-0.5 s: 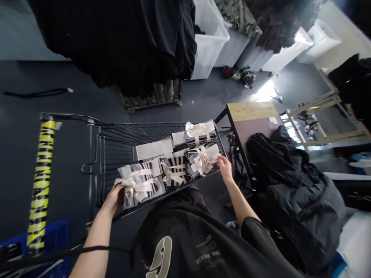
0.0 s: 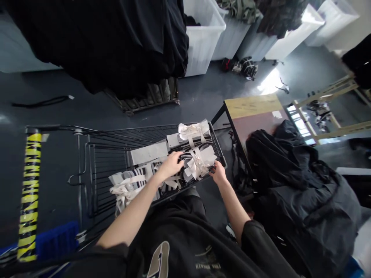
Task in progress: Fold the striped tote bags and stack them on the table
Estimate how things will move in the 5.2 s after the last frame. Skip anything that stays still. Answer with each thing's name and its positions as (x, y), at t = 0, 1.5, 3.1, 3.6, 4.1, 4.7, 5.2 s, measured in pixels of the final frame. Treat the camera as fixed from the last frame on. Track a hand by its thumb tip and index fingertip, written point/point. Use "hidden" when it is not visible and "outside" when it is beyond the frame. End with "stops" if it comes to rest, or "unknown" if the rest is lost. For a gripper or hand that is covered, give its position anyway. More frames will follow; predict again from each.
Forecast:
small striped fabric bundle with cream ties: (170, 183) (165, 181) hidden hidden outside outside outside
left hand: (182, 161)/(183, 154) (157, 184)/(146, 172) unknown

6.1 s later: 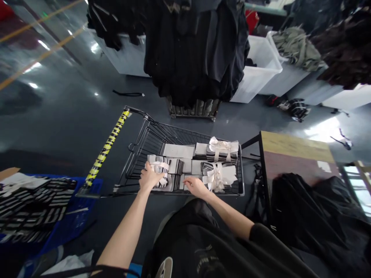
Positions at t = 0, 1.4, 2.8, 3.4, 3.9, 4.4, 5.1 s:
right hand: (187, 183)/(182, 184) (176, 181)/(171, 178) (121, 246)/(119, 240) (145, 239)/(145, 228) (195, 198)/(191, 194) (223, 178)/(219, 176) (222, 198)/(218, 192)

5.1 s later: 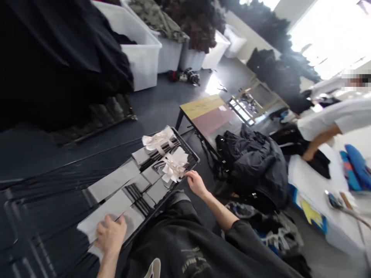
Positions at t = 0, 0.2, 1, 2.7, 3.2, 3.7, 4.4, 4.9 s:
narrow gray fabric bundle with cream ties: (159, 141) (159, 141) hidden (160, 142) (158, 138) (135, 163) stops
left hand: (122, 216)/(109, 216) (126, 212)/(117, 205) (201, 206)/(202, 203) (158, 148)/(161, 146) (155, 139)/(155, 138) (126, 169)/(133, 166) (109, 210)/(105, 201) (106, 213)/(105, 204)
right hand: (189, 178)/(183, 177) (199, 188)/(194, 186) (231, 259)/(225, 250) (172, 175)/(169, 168) (172, 174)/(171, 165) (172, 175)/(170, 165) (162, 184)/(157, 177) (142, 205)/(134, 204)

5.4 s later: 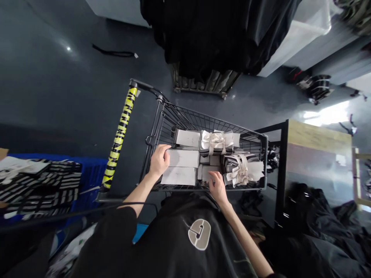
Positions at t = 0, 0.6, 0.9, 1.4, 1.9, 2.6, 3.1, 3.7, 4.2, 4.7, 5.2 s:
wide gray striped fabric bundle with cream ties: (242, 170) (242, 170) (242, 170) (242, 170) (242, 170) (241, 169) (226, 174) (218, 173) (222, 171) stops
left hand: (167, 153)/(171, 147) (171, 172)/(168, 164) (171, 171)/(167, 161) (170, 172)/(170, 162) (186, 161)/(189, 156) (235, 172)/(229, 165) (218, 179)/(208, 164) (209, 178)/(202, 165) (212, 174)/(208, 168) (180, 170)/(182, 169) (184, 170)/(185, 168)
right hand: (211, 179)/(207, 173) (206, 179)/(202, 174) (206, 181)/(202, 176) (205, 180)/(201, 176) (227, 182)/(222, 177) (259, 169)/(254, 166) (250, 179)/(244, 169) (237, 175)/(233, 170) (235, 172)/(234, 168) (243, 176)/(243, 174) (240, 176)/(241, 172)

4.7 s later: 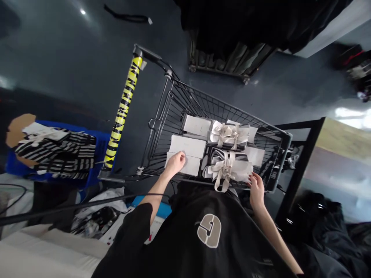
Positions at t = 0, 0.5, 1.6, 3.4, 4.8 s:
wire shopping cart with yellow-black handle: (206, 139) (206, 139) (205, 148) hidden hidden
left hand: (183, 159)/(186, 158) (188, 159)/(189, 157) (129, 157)/(121, 156) unknown
right hand: (252, 176)/(251, 173) (248, 175)/(250, 171) (253, 195)/(250, 200) outside unknown

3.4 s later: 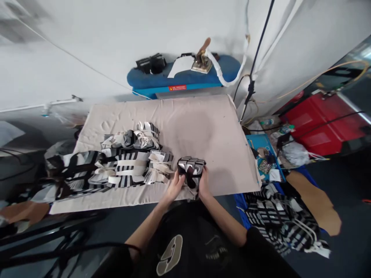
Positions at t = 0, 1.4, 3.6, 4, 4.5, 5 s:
small striped fabric bundle with cream ties: (147, 135) (147, 135) hidden (182, 167) stops
small striped fabric bundle with black tie: (191, 172) (199, 173) (202, 171) stops

